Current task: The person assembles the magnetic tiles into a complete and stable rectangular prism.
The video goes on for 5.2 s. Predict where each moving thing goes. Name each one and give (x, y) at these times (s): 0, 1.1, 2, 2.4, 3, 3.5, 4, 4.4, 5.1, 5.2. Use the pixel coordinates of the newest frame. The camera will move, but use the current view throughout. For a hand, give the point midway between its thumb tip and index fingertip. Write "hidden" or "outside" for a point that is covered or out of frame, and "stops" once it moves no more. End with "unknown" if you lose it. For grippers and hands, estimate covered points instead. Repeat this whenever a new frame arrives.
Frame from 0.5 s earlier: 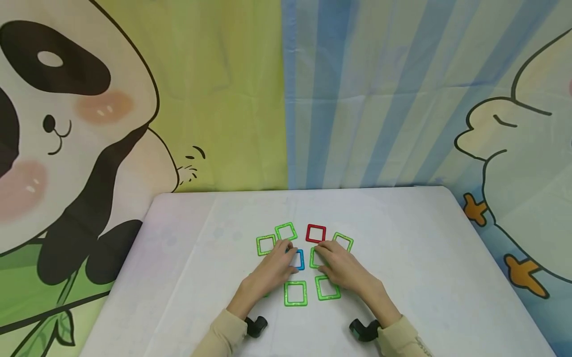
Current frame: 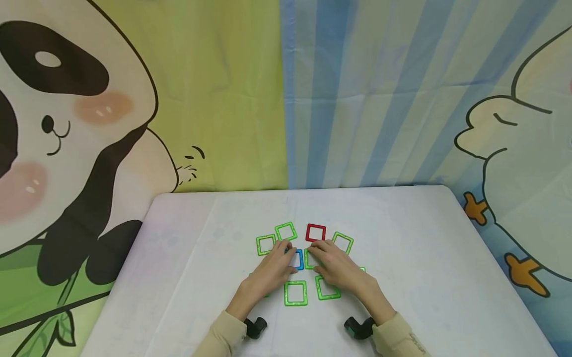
left hand: (296, 261) (291, 258) (273, 248) (272, 247) (271, 247) stops

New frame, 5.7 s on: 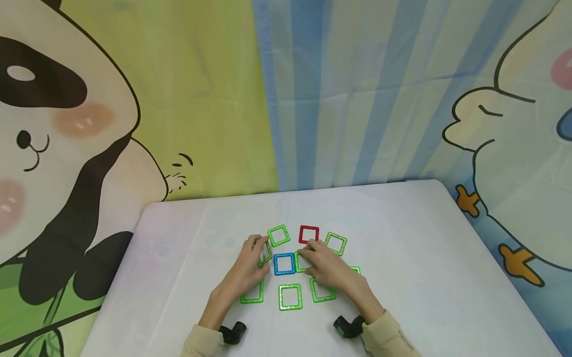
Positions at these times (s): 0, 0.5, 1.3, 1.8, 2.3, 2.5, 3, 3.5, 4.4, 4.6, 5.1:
green and red square magnetic tile: (265, 251) (266, 253) (267, 258) (269, 259) (270, 260) stops
left hand: (265, 251) (267, 253) (270, 257) (271, 259) (272, 260) (274, 260) (274, 260) (273, 251) stops
right hand: (299, 263) (299, 263) (299, 263) (299, 263) (299, 263) (299, 263) (299, 263) (299, 263) (295, 267) (293, 276) (288, 290)

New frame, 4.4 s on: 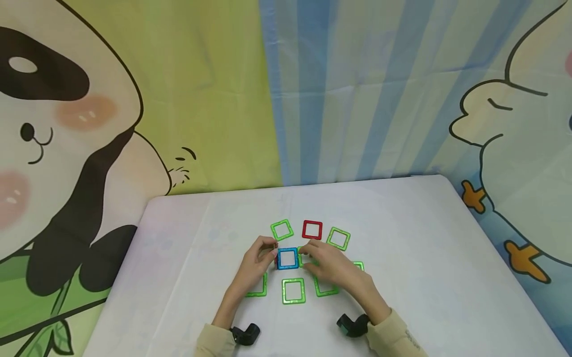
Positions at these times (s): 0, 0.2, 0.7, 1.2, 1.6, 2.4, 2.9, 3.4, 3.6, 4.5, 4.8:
green square magnetic tile: (293, 291) (293, 291) (293, 291) (293, 291) (294, 291) (295, 290) (294, 287) (292, 281) (291, 278) (290, 272) (289, 270)
right hand: (298, 262) (296, 271) (292, 284) (290, 286) (292, 282) (292, 281) (289, 279) (288, 276) (288, 274) (287, 270) (285, 269)

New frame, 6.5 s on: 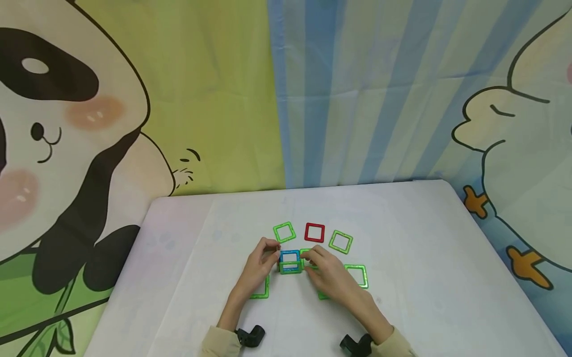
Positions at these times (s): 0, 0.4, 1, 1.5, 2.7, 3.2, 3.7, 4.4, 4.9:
green square magnetic tile: (329, 286) (329, 286) (329, 286) (329, 286) (328, 285) (328, 282) (325, 278) (321, 273) (317, 270)
right hand: (301, 266) (314, 271) (324, 276) (325, 276) (325, 276) (325, 273) (322, 271) (319, 270) (315, 268)

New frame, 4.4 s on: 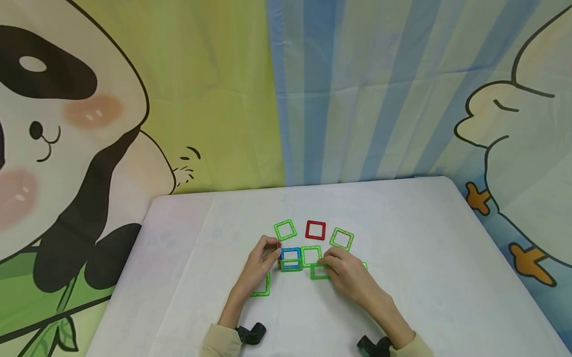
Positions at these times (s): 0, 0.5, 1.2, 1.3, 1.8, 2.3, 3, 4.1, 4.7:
green square magnetic tile: (357, 274) (357, 274) (357, 274) (357, 274) (357, 274) (357, 274) (357, 274) (353, 270) (344, 261)
right hand: (320, 268) (316, 266) (315, 264) (315, 264) (313, 263) (312, 262) (339, 261) (351, 273) (343, 265)

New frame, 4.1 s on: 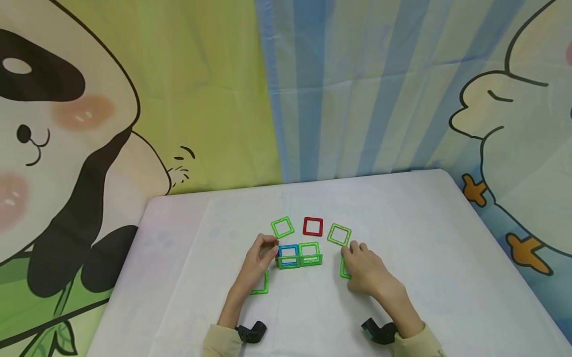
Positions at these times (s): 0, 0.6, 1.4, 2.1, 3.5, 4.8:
green square magnetic tile: (350, 266) (341, 257) (333, 251) (325, 249) (320, 250) (320, 250)
right hand: (349, 269) (340, 261) (331, 253) (324, 252) (320, 252) (317, 252)

